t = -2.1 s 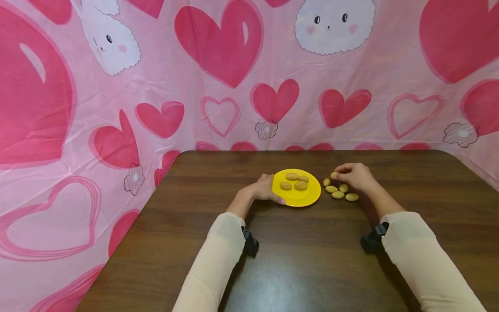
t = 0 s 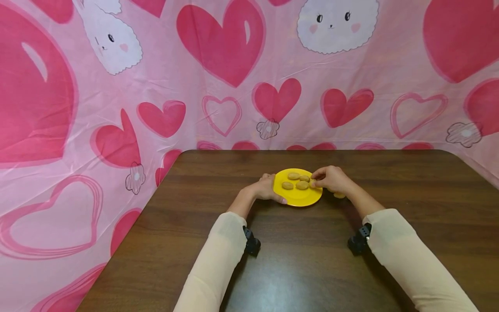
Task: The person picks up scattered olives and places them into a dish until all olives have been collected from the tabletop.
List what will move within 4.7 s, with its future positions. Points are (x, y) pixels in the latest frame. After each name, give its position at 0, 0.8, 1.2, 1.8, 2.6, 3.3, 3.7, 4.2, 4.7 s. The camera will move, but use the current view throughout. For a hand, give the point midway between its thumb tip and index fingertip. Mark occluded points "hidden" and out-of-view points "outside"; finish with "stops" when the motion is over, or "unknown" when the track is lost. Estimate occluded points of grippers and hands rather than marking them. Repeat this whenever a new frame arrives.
tan olive: (346, 188) (346, 188) (346, 188) (346, 188) (345, 188) (344, 183) (342, 176) (331, 177) (317, 183)
right hand: (312, 183) (317, 180) (326, 174) (339, 180) (345, 188) (344, 182) (342, 175) (332, 178) (318, 183)

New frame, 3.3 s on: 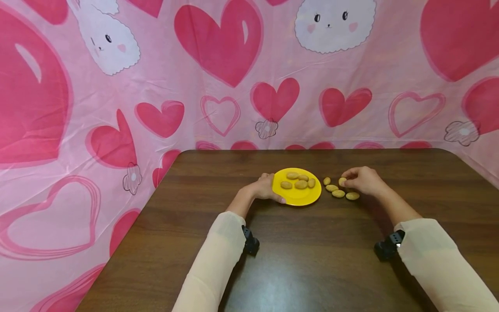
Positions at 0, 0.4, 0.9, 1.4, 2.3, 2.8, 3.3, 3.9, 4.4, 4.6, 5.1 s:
tan olive: (342, 182) (340, 175) (329, 177) (316, 182) (305, 191) stops
right hand: (343, 182) (341, 175) (331, 177) (317, 183) (305, 191) (302, 193) (302, 193) (308, 188) (318, 183) (322, 182) (333, 182)

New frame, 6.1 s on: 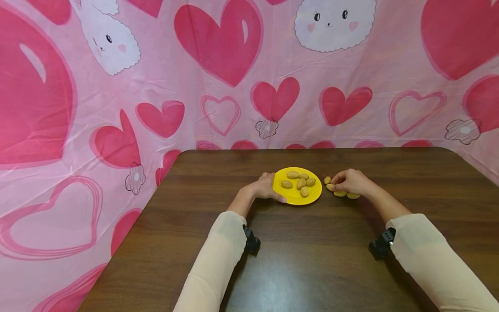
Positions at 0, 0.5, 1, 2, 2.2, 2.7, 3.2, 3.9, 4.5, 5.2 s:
tan olive: (331, 187) (330, 186) (328, 182) (312, 183) (312, 186) stops
right hand: (333, 188) (333, 188) (330, 182) (316, 184) (314, 186) (313, 188) (313, 188) (315, 187) (325, 180) (328, 177)

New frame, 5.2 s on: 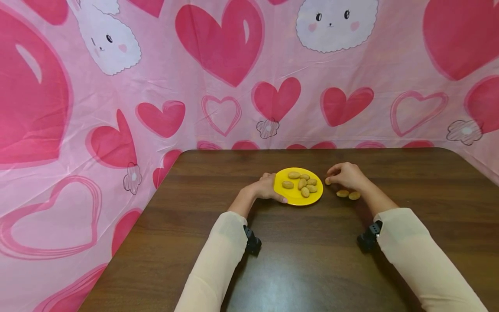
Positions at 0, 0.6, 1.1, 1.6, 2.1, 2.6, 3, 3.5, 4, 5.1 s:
tan olive: (328, 182) (331, 181) (332, 180) (329, 178) (320, 178) (309, 180) (298, 187) (291, 191) stops
right hand: (329, 178) (331, 181) (332, 179) (328, 177) (320, 178) (309, 181) (297, 185) (289, 190) (288, 193) (291, 188)

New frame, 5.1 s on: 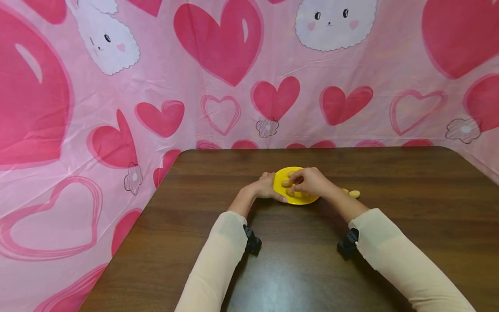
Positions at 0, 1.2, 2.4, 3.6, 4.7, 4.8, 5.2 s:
tan olive: (344, 191) (344, 191) (341, 193) (333, 184) (313, 183) (310, 184) (299, 186)
right hand: (291, 186) (334, 182) (343, 193) (333, 185) (315, 183) (311, 184) (298, 186)

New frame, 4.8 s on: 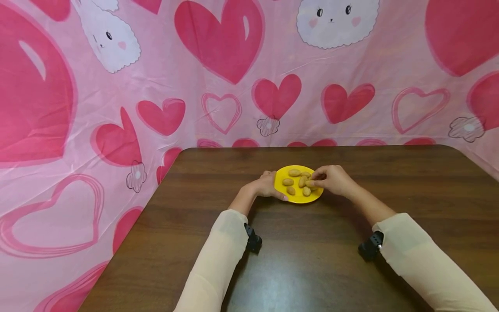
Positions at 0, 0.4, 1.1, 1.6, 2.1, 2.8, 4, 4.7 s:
tan olive: (311, 183) (300, 185) (298, 187) stops
right hand: (312, 183) (299, 185) (297, 187) (297, 188) (298, 191) (299, 191) (324, 178) (353, 188)

